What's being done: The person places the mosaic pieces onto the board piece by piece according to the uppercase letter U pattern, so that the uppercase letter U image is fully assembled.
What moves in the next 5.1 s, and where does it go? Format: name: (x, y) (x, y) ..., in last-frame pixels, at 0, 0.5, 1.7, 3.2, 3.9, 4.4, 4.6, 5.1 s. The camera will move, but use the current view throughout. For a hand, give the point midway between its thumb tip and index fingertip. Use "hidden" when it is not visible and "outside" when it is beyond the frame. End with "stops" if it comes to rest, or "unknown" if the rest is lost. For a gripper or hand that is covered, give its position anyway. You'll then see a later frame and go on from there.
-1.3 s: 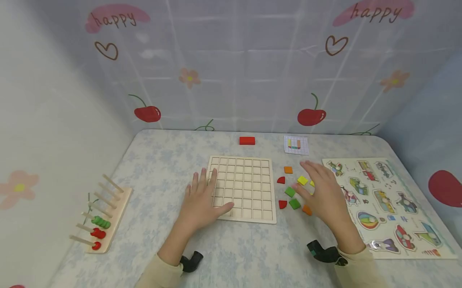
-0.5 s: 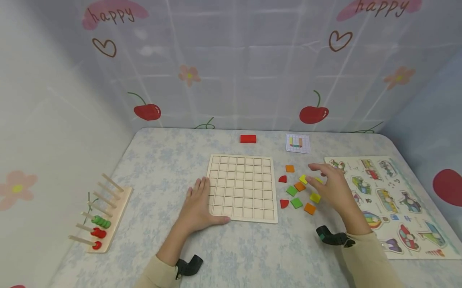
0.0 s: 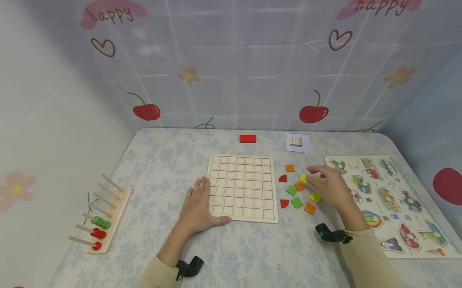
yellow square tile: (303, 178) (303, 178) (303, 174) (222, 165) stops
right hand: (309, 174) (307, 176) (305, 176) (225, 164) (227, 169) (248, 167) (263, 169) (301, 171)

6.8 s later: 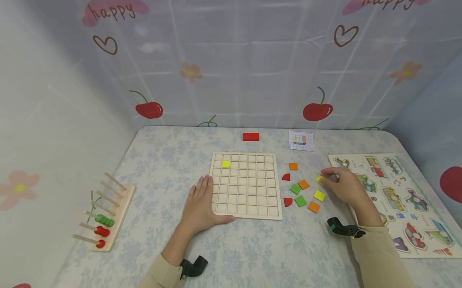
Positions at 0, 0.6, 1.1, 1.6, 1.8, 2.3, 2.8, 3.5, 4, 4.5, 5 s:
yellow square tile: (320, 179) (322, 179) (306, 171) (267, 166) (255, 166) (230, 167) (224, 171) stops
right hand: (322, 177) (321, 180) (307, 172) (268, 165) (256, 165) (231, 168) (225, 171) (238, 170) (275, 178) (310, 186) (321, 189)

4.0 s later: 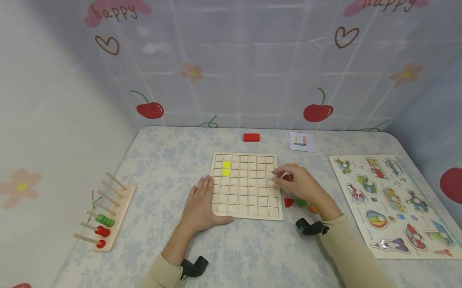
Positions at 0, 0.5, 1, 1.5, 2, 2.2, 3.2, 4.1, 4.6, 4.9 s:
yellow square tile: (320, 196) (320, 196) (320, 196) (319, 196) (319, 195) (320, 195) (261, 181) (225, 178) stops
right hand: (275, 178) (310, 187) (321, 190) (321, 192) (321, 196) (320, 196) (262, 181) (226, 179) stops

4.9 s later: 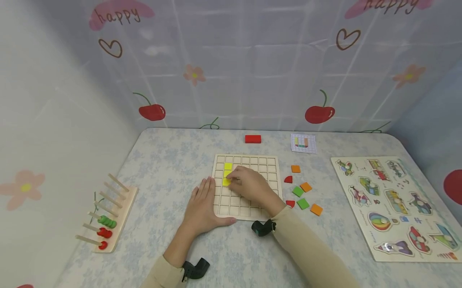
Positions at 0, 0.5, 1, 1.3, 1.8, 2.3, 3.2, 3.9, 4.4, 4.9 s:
red quarter-circle tile: (289, 179) (289, 179) (289, 179) (289, 179) (289, 179) (288, 178) (289, 177) (243, 185) (227, 189) (227, 190)
right hand: (230, 183) (259, 175) (288, 175) (293, 175) (293, 176) (289, 180) (288, 177) (243, 184) (226, 187) (226, 189)

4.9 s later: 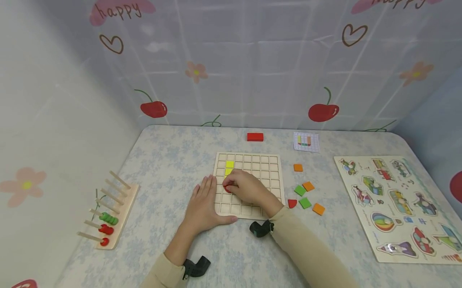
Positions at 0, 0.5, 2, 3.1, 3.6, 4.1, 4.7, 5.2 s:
green square tile: (300, 190) (300, 190) (300, 190) (300, 189) (299, 188) (279, 184) (243, 185) (238, 186)
right hand: (227, 187) (228, 189) (297, 186) (300, 190) (299, 189) (279, 184) (244, 185) (238, 187)

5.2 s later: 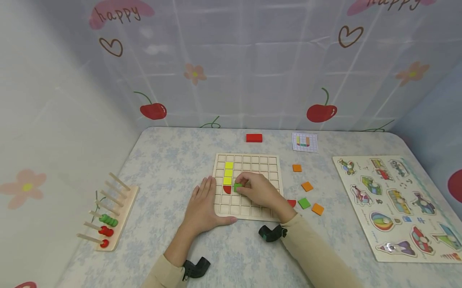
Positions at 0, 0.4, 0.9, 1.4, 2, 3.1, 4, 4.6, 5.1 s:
green square tile: (305, 203) (305, 203) (305, 203) (305, 203) (305, 203) (305, 203) (283, 190) (248, 188) (245, 190)
right hand: (237, 187) (236, 191) (238, 193) (265, 191) (302, 199) (304, 204) (283, 192) (248, 190) (245, 192)

